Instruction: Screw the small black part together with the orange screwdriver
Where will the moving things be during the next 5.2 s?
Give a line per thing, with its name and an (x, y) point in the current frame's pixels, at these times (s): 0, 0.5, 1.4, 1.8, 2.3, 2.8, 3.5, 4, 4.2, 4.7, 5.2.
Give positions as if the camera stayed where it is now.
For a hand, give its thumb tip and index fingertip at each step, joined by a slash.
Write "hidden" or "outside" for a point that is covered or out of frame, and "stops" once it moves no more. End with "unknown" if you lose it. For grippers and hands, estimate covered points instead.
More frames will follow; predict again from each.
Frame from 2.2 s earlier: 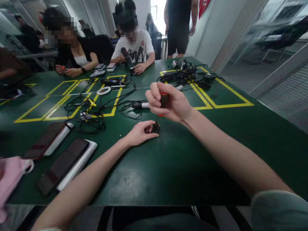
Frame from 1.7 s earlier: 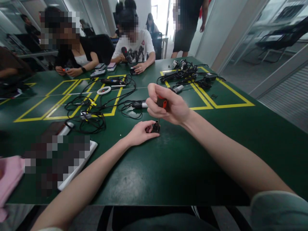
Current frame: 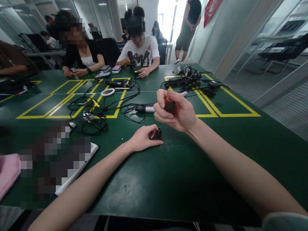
left hand: (164, 143)/(152, 138) (163, 142)/(158, 138) (162, 140)/(160, 132) (162, 140)/(160, 133) (161, 138)/(160, 135) (161, 138)/(157, 130) (160, 137)/(156, 133) (160, 137)/(161, 131) (160, 137)/(162, 127) (161, 138)/(161, 131) (160, 138)/(160, 133)
right hand: (162, 86)/(165, 108) (161, 87)/(164, 108) (165, 84)/(165, 108) (161, 81)/(169, 109) (160, 81)/(164, 111) (168, 76)/(167, 107) (165, 88)/(164, 105) (164, 81)/(162, 106) (160, 82)/(163, 107) stops

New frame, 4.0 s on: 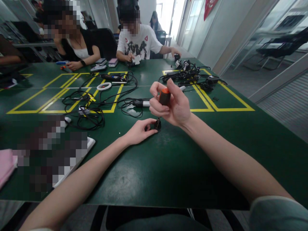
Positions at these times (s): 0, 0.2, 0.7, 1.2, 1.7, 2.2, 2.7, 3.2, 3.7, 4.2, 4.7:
right hand: (161, 72)/(158, 99) (157, 74)/(159, 100) (156, 74)/(159, 98) (156, 76)/(159, 99) (158, 75)/(161, 97) (158, 76)/(161, 99) (157, 76)/(160, 98) (158, 77)/(162, 99) (157, 82)/(159, 99) (159, 76)/(160, 101) (163, 71)/(153, 103)

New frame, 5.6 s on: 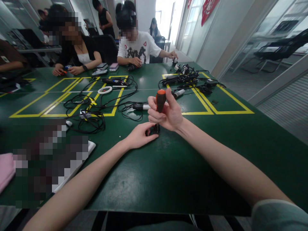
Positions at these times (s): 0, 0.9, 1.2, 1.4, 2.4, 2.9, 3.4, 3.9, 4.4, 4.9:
orange and black screwdriver: (160, 105) (161, 106) (159, 107) (156, 111) (165, 108) (161, 108) (163, 112) (164, 108) (165, 111) (163, 110)
right hand: (166, 79)/(157, 111) (174, 85)/(165, 118) (166, 91)/(163, 121) (163, 99)/(154, 125) (154, 103)/(158, 105) (155, 106)/(154, 105) (166, 111)/(156, 114) (161, 103)/(151, 104) (160, 99)/(153, 89) (156, 101)/(157, 104)

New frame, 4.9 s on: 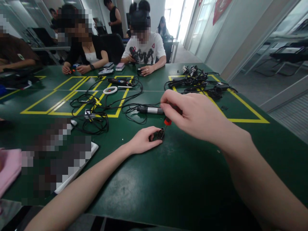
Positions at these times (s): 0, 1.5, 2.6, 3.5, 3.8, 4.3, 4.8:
right hand: (163, 106)/(163, 109) (162, 106)/(168, 111) (160, 105)/(166, 111) (161, 114)/(162, 113) (163, 115)/(159, 112) (157, 113)/(163, 114) (155, 111)/(162, 115)

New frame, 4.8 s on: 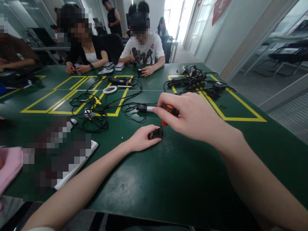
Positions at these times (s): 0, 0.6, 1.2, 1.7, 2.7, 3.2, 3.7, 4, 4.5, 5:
orange and black screwdriver: (168, 114) (168, 110) (169, 111) (168, 111) (165, 111) (166, 106) (166, 108) stops
right hand: (154, 109)/(160, 113) (162, 108)/(160, 106) (157, 104)/(163, 109) (159, 105)/(158, 105) (158, 100)/(157, 111) (162, 81)/(165, 105) (161, 82)/(164, 105) (161, 84)/(163, 106) (162, 84)/(163, 109) (157, 84)/(167, 108)

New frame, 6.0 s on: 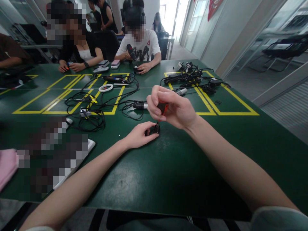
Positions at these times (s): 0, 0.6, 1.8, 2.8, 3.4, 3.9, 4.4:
right hand: (154, 91)/(160, 104) (154, 84)/(162, 105) (148, 88)/(163, 114) (154, 94)/(165, 105) (152, 103)/(155, 100) (163, 104)/(152, 107) (173, 107)/(160, 112)

